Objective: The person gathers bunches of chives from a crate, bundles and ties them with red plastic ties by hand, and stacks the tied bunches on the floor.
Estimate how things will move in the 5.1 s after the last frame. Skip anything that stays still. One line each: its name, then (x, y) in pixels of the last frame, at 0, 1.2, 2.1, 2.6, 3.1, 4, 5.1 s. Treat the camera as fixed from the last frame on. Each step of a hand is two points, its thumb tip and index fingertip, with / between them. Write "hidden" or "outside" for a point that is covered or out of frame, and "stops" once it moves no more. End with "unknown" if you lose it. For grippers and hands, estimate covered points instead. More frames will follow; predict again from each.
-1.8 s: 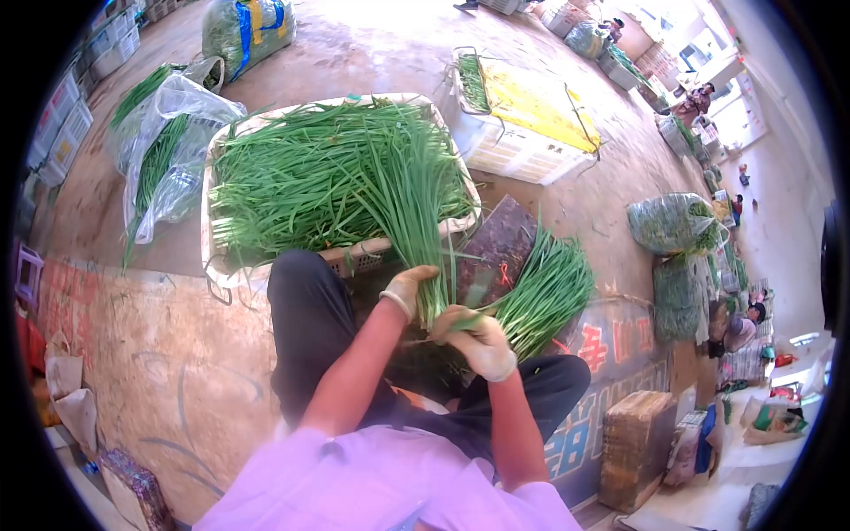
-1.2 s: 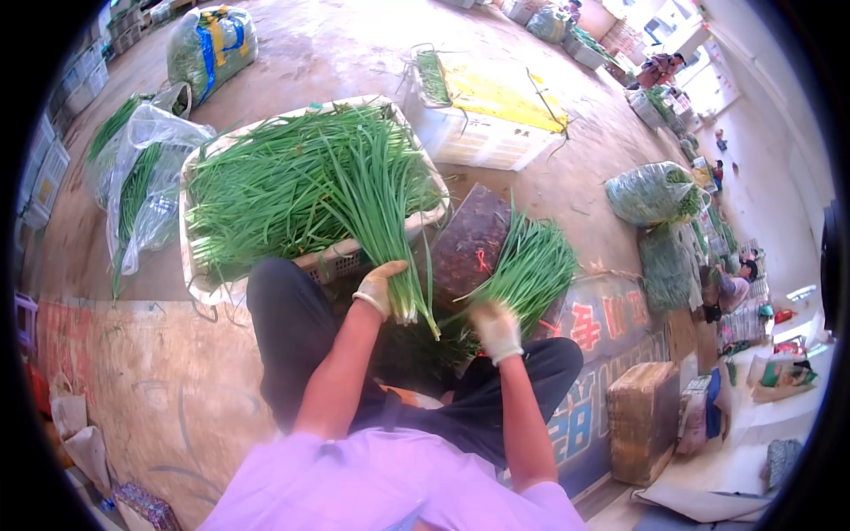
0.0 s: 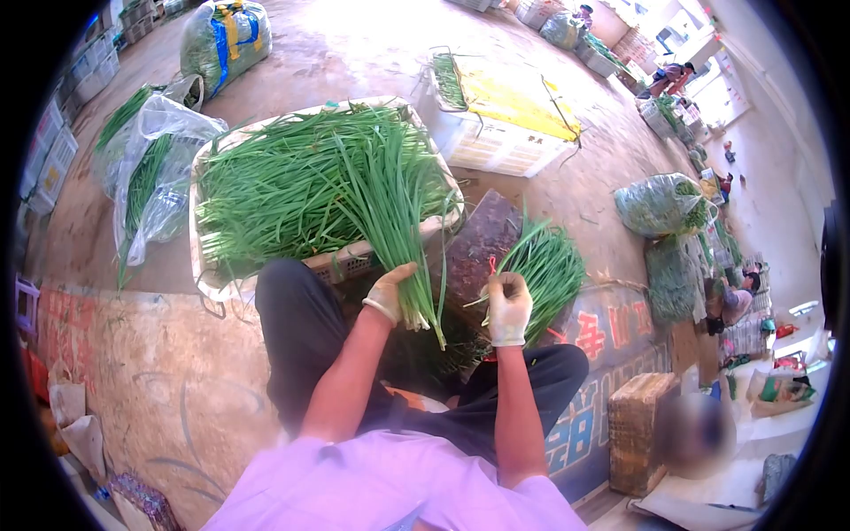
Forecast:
bunch of green chives: (396, 236) (446, 225) (417, 227) (407, 234) (414, 244) (415, 239) (430, 240)
left hand: (410, 267)/(417, 265) (437, 301)/(434, 280) (443, 319)/(443, 305) (434, 315)/(433, 297) (421, 291)/(442, 294) (417, 295)/(433, 288) (422, 297)/(433, 282)
right hand: (482, 285)/(485, 282) (412, 298)/(453, 264) (426, 279)/(439, 250) (420, 244)/(427, 244) (480, 269)/(481, 267) (430, 289)/(439, 276) (451, 271)/(455, 253)

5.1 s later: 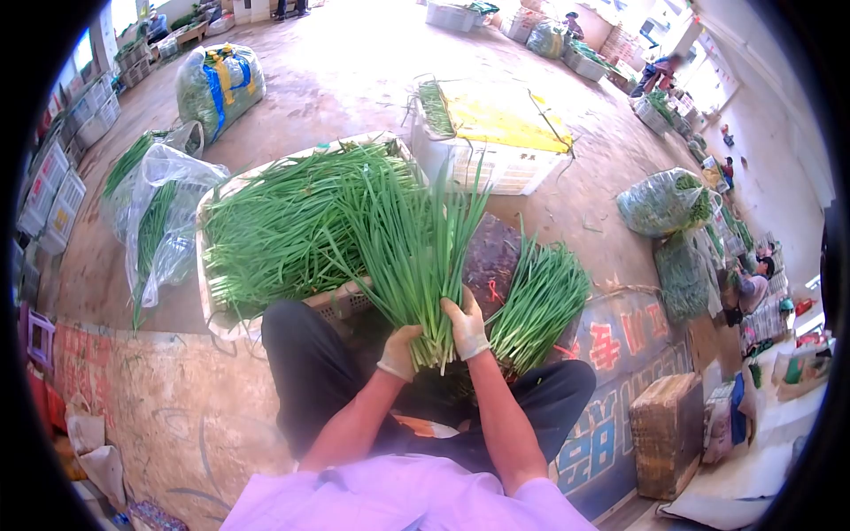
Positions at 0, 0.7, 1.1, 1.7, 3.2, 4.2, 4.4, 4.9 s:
left hand: (419, 328)/(429, 312) (443, 339)/(427, 306) (450, 342)/(425, 306) (444, 336)/(419, 302) (436, 338)/(439, 321) (409, 312)/(437, 315) (416, 313)/(439, 315) (426, 321)/(435, 321)
right hand: (444, 301)/(448, 282) (422, 311)/(429, 293) (429, 312)/(430, 295) (428, 313)/(429, 297) (429, 302)/(443, 295) (447, 297)/(444, 293) (443, 302)/(439, 298) (461, 294)/(459, 294)

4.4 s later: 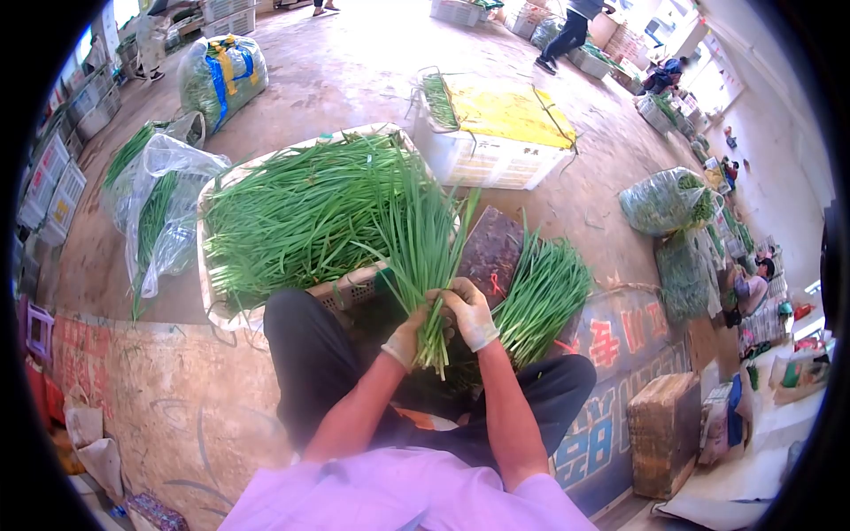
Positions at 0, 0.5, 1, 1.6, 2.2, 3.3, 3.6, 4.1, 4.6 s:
bunch of green chives: (425, 263) (424, 267) (423, 270) (427, 269) (422, 266) (425, 265) (514, 229) (528, 237) (540, 217)
left hand: (418, 305)/(441, 306) (428, 313)/(437, 313) (428, 312)/(436, 312) (405, 301)/(436, 300) (431, 318)/(439, 304) (435, 319)/(436, 300) (492, 318)/(482, 275) (487, 246)/(504, 250) (535, 276)/(537, 260)
right hand: (446, 294)/(442, 290) (464, 286)/(463, 286) (503, 300)/(509, 293) (433, 335)/(442, 330) (488, 337)/(488, 338) (449, 382)/(453, 370) (474, 296)/(518, 254) (486, 262)/(498, 250) (555, 276)/(585, 262)

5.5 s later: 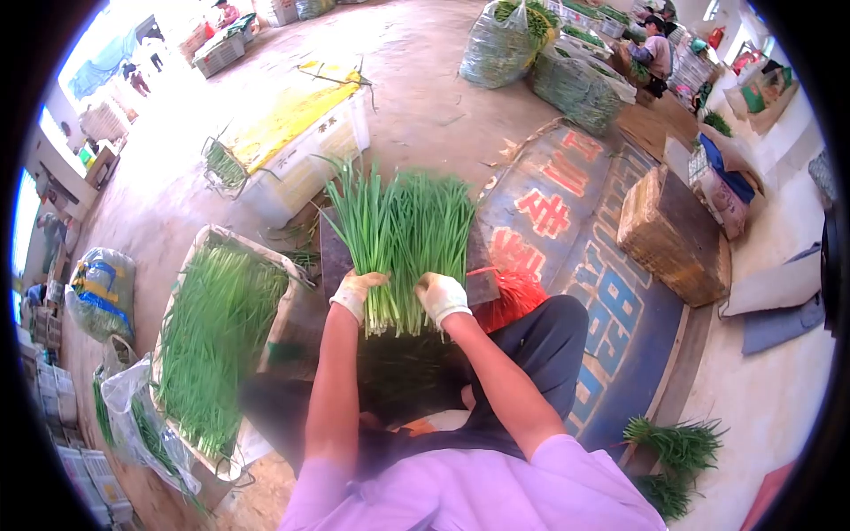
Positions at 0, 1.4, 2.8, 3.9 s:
bunch of green chives: (371, 246) (402, 242) hidden hidden
left hand: (385, 277)/(383, 266) (434, 286)/(390, 270) (437, 270)/(382, 255) (434, 273)/(383, 257)
right hand: (419, 288)/(422, 287) (602, 395)/(597, 386) (424, 210)/(431, 212) (404, 246)/(407, 246)

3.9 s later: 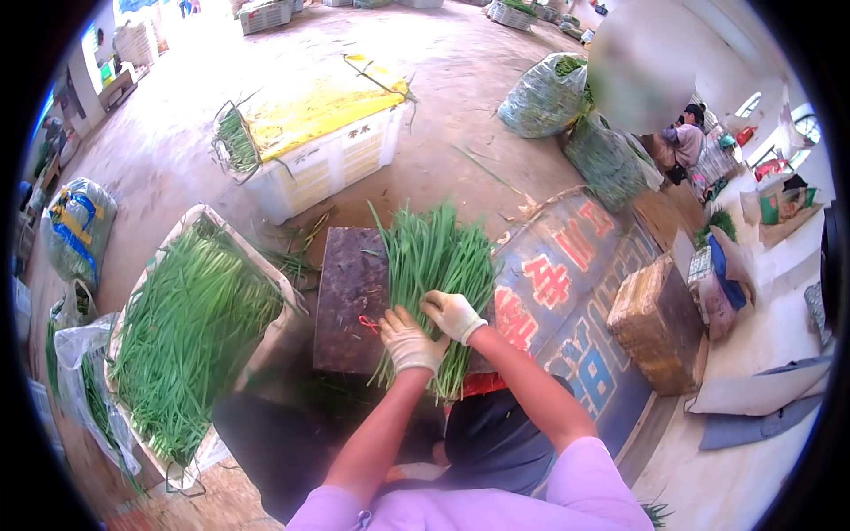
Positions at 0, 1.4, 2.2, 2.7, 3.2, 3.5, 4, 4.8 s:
bunch of green chives: hidden hidden hidden (157, 314) (151, 327) (145, 350) (183, 350) (219, 347)
left hand: (444, 337)/(395, 307) (393, 346)/(370, 322) (201, 310)/(170, 274) (179, 322)/(158, 304) (175, 343)/(138, 306) (176, 348)/(177, 313) (164, 309)/(161, 289) (193, 300)/(179, 273)
right hand: (424, 307)/(425, 304) (438, 379)/(445, 373) (368, 429)/(368, 421) (265, 376)/(271, 358) (169, 315)/(174, 297) (164, 332)/(161, 314) (206, 312)/(211, 299) (277, 280)/(286, 274)

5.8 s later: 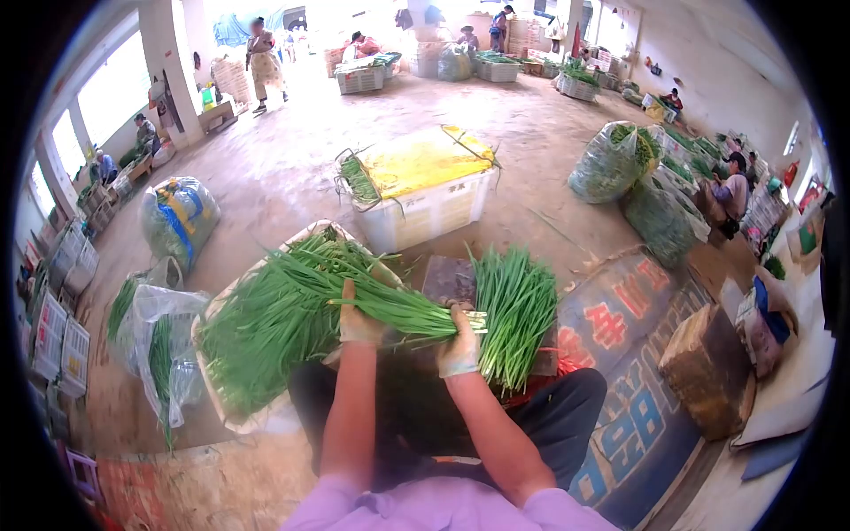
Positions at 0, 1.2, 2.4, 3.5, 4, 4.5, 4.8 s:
bunch of green chives: (372, 299) (291, 306) (299, 292) (296, 314) (330, 314) (322, 315) (320, 302)
left hand: (349, 283)/(370, 268) (292, 287)/(297, 284) (316, 300)/(323, 286) (270, 283)/(276, 278) (296, 274)/(303, 278) (284, 282)/(290, 288) (280, 286)/(289, 286)
right hand: (455, 309)/(460, 308) (414, 391)/(408, 384) (373, 347)/(371, 331) (401, 355)/(401, 353) (397, 311)/(375, 319) (431, 329)/(423, 337) (396, 328)/(392, 317)

